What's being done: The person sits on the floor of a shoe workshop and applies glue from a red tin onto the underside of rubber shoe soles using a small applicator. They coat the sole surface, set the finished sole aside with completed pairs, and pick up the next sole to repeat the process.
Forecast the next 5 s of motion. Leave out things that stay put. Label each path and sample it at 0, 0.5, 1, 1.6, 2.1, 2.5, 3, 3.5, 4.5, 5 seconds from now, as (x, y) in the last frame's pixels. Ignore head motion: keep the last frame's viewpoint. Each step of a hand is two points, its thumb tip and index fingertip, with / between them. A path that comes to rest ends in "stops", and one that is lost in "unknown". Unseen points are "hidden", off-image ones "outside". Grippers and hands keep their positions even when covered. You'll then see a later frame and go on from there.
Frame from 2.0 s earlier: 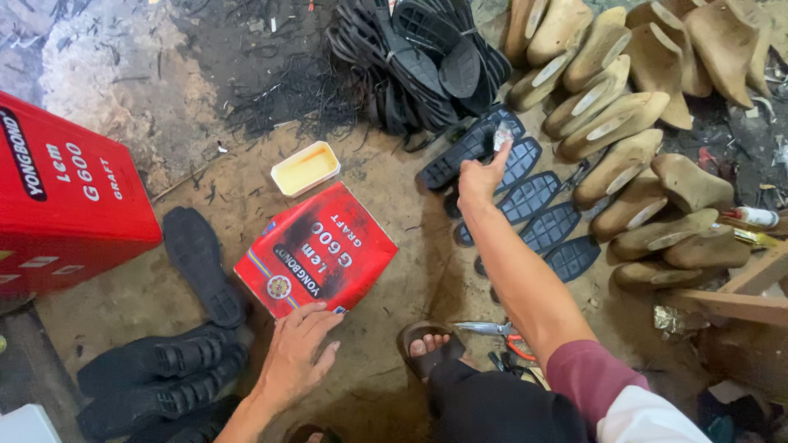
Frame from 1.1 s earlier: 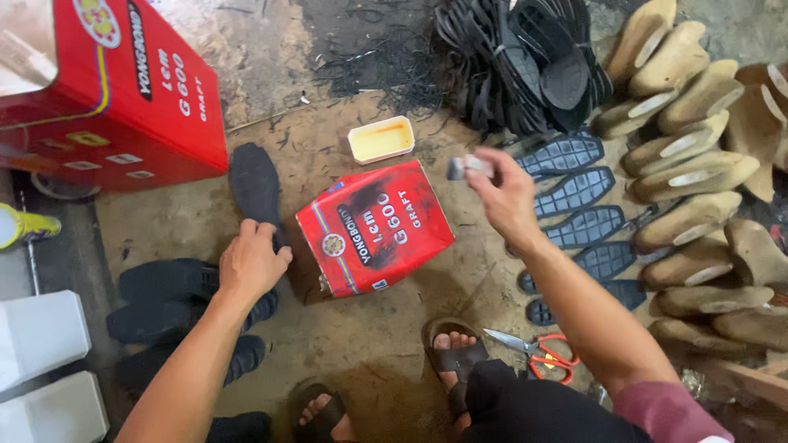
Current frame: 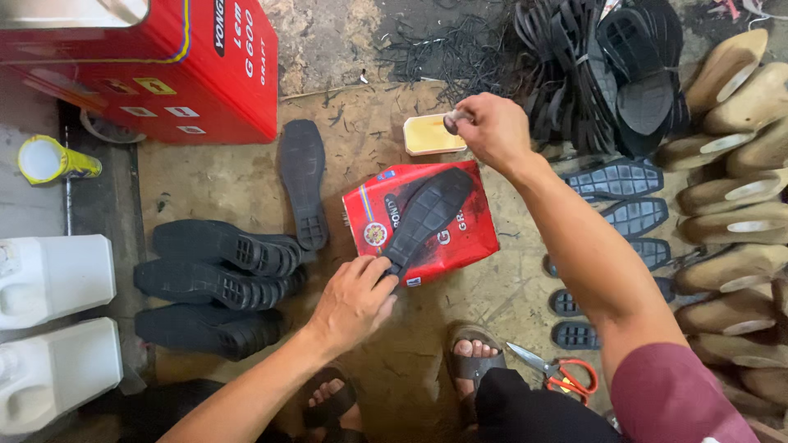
small glue applicator: (453, 121) (449, 190) (404, 233) (470, 172) (433, 217) (394, 241) (398, 284) (439, 231) (449, 208) (494, 200)
left hand: (390, 303)/(394, 281) (389, 299)/(383, 261) (391, 297)/(384, 261) (389, 298)/(383, 263) (390, 287)/(390, 251) (374, 274)/(368, 231) (374, 269)/(368, 226) (375, 271)/(367, 223) (368, 268)/(362, 214) (389, 287)/(397, 232)
right hand: (449, 116)/(454, 110) (452, 205)/(450, 192) (427, 231)/(415, 224) (471, 177)/(471, 170) (447, 229)/(435, 219) (416, 239)/(406, 231) (426, 294)/(401, 283) (442, 254)/(430, 239) (458, 220)/(453, 206) (499, 206)/(505, 180)

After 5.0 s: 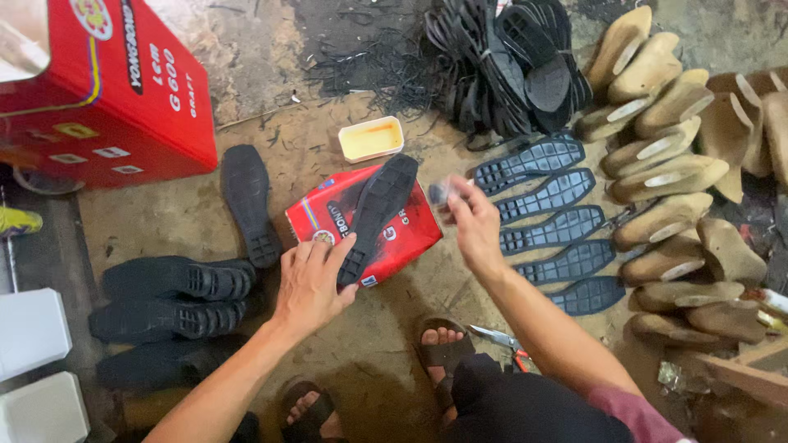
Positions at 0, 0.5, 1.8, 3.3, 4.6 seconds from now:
small glue applicator: (440, 193) (447, 156) (451, 203) (559, 212) (364, 217)
black rubber shoe sole: (376, 215) (399, 228) (417, 221) (539, 202) (542, 195)
black rubber shoe sole: (250, 203) (250, 203) (250, 203) (239, 197) (386, 222)
left hand: (353, 292)/(350, 237) (373, 307)/(386, 268) (301, 250)/(288, 221) (271, 257)/(256, 230) (357, 292)/(352, 267)
right hand: (445, 197)/(447, 173) (433, 195)/(459, 142) (444, 261)/(464, 204) (521, 221)/(578, 200) (382, 228)/(369, 217)

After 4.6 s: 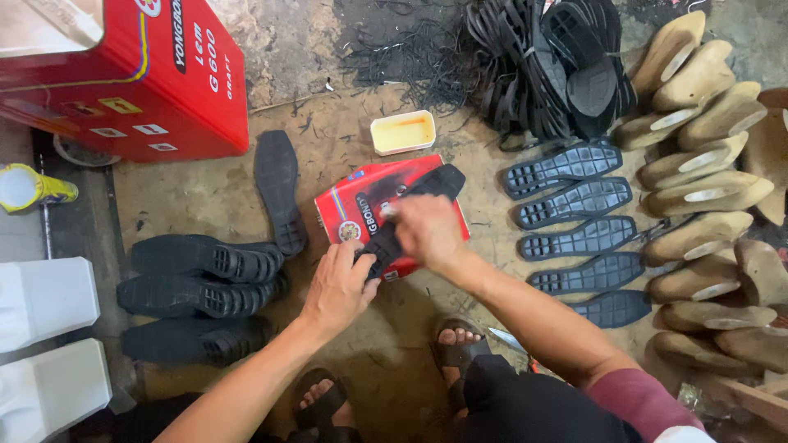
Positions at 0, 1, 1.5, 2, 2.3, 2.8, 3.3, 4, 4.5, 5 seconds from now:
small glue applicator: (388, 210) (425, 158) (437, 179) (378, 224) (355, 261) (397, 272) (383, 238) (368, 230) (439, 136) (442, 167)
black rubber shoe sole: (410, 217) (392, 216) (401, 206) (402, 203) (404, 202) (404, 207) (404, 201) (405, 199) (401, 206) (402, 207)
left hand: (375, 284)/(372, 259) (369, 286)/(360, 261) (374, 275)/(368, 251) (361, 274)/(351, 234) (351, 275)/(342, 230) (350, 264)/(336, 221) stops
right hand: (405, 223)/(393, 210) (436, 166)/(430, 154) (437, 195)/(431, 187) (396, 225)/(385, 214) (375, 264)/(363, 252) (416, 268)/(388, 260) (402, 249)/(391, 236) (388, 225)/(377, 217) (442, 148)/(437, 142) (448, 182)/(445, 177)

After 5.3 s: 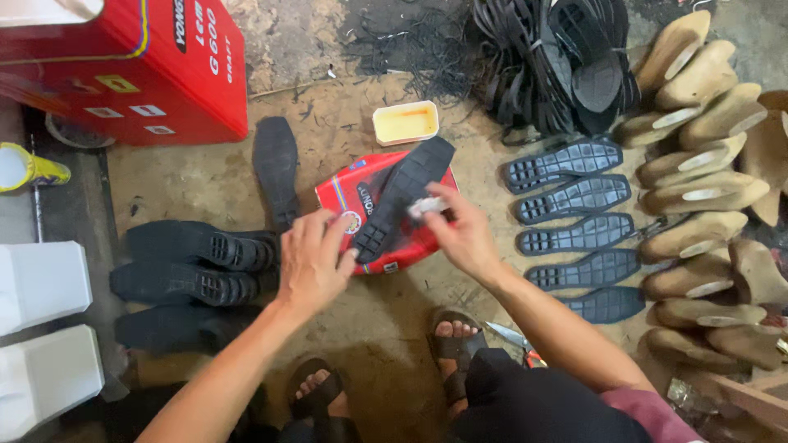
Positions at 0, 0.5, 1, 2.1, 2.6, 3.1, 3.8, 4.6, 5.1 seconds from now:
small glue applicator: (426, 208) (454, 186) (607, 226) (513, 188) (425, 115) (418, 118) (444, 170) (398, 192) (423, 219)
black rubber shoe sole: (401, 198) (422, 214) (556, 231) (579, 233) stops
black rubber shoe sole: (277, 172) (277, 172) (277, 172) (273, 173) (403, 219) (405, 219) (407, 212) stops
left hand: (355, 259)/(348, 219) (406, 290)/(394, 240) (283, 201)/(266, 175) (272, 199)/(252, 179) (353, 286)/(357, 244) (363, 288)/(363, 253) (380, 288)/(372, 247) stops
right hand: (429, 221)/(427, 197) (427, 239)/(467, 191) (552, 245)/(622, 226) (529, 189)/(529, 179) (418, 116)/(418, 114) (411, 119)/(413, 117) (447, 176)/(443, 170) (408, 209)/(408, 205) (438, 225)/(431, 212)

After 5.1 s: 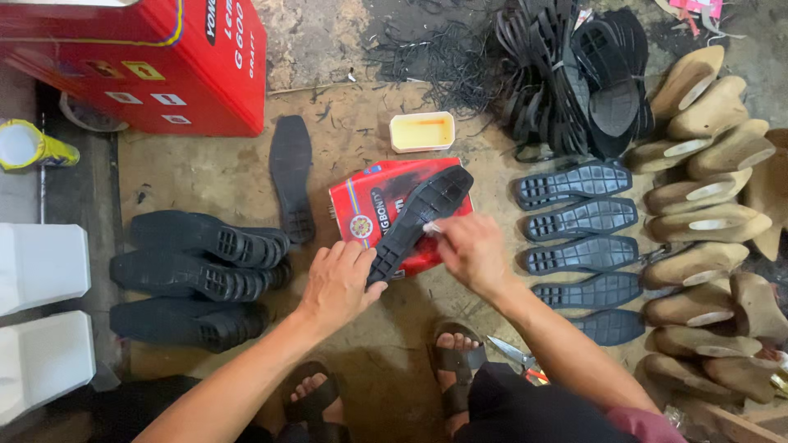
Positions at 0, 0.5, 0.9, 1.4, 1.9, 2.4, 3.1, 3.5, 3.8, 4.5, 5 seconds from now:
small glue applicator: (432, 228) (434, 200) (371, 255) (410, 251) (402, 238) (439, 162) (427, 239) (458, 226) (462, 199) (609, 297) (602, 293)
black rubber shoe sole: (417, 220) (418, 214) (423, 206) (423, 211) (421, 210) (412, 218) (417, 213) (419, 216) (431, 226) (569, 296) (568, 292)
black rubber shoe sole: (292, 177) (292, 177) (292, 177) (292, 177) (292, 177) (292, 177) (292, 177) (292, 177) (292, 177) (275, 158) (274, 153)
left hand: (380, 290)/(374, 254) (369, 279)/(367, 245) (356, 269)/(358, 231) (365, 265)/(362, 220) (364, 265)/(359, 219) (362, 267)/(354, 218) (360, 267)/(356, 219) (387, 286)/(386, 230) (417, 306)/(407, 255) (290, 224)/(273, 188) (294, 217)/(268, 182)
right hand: (446, 235)/(441, 222) (437, 218)/(432, 205) (389, 271)/(377, 254) (427, 272)/(406, 255) (420, 243)/(409, 231) (440, 176)/(438, 169) (435, 248)/(430, 230) (469, 236)/(473, 213) (434, 258)/(476, 203) (565, 299)/(628, 296) (559, 292)/(617, 289)

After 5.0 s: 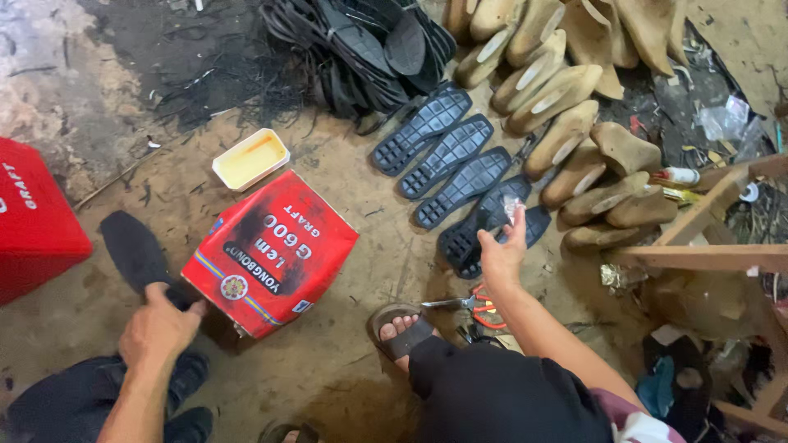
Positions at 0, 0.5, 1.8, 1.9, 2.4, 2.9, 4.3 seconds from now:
small glue applicator: (512, 207) (391, 178) (314, 217) (311, 240) (294, 229) (267, 281) (276, 256)
black rubber shoe sole: (139, 258) (291, 245) (281, 251) (281, 250) (282, 242) (281, 230) (285, 229)
left hand: (205, 302)/(159, 285) (297, 315)/(267, 288) (302, 326)/(279, 314) (302, 325)/(279, 314) (296, 319)/(274, 293) (276, 319)/(246, 283) (279, 309)/(244, 272)
right hand: (479, 226)/(522, 196) (393, 186)/(394, 161) (331, 224)/(314, 217) (332, 233)/(316, 225) (307, 231)/(295, 235) (298, 279)/(276, 274) (301, 250)/(284, 243)

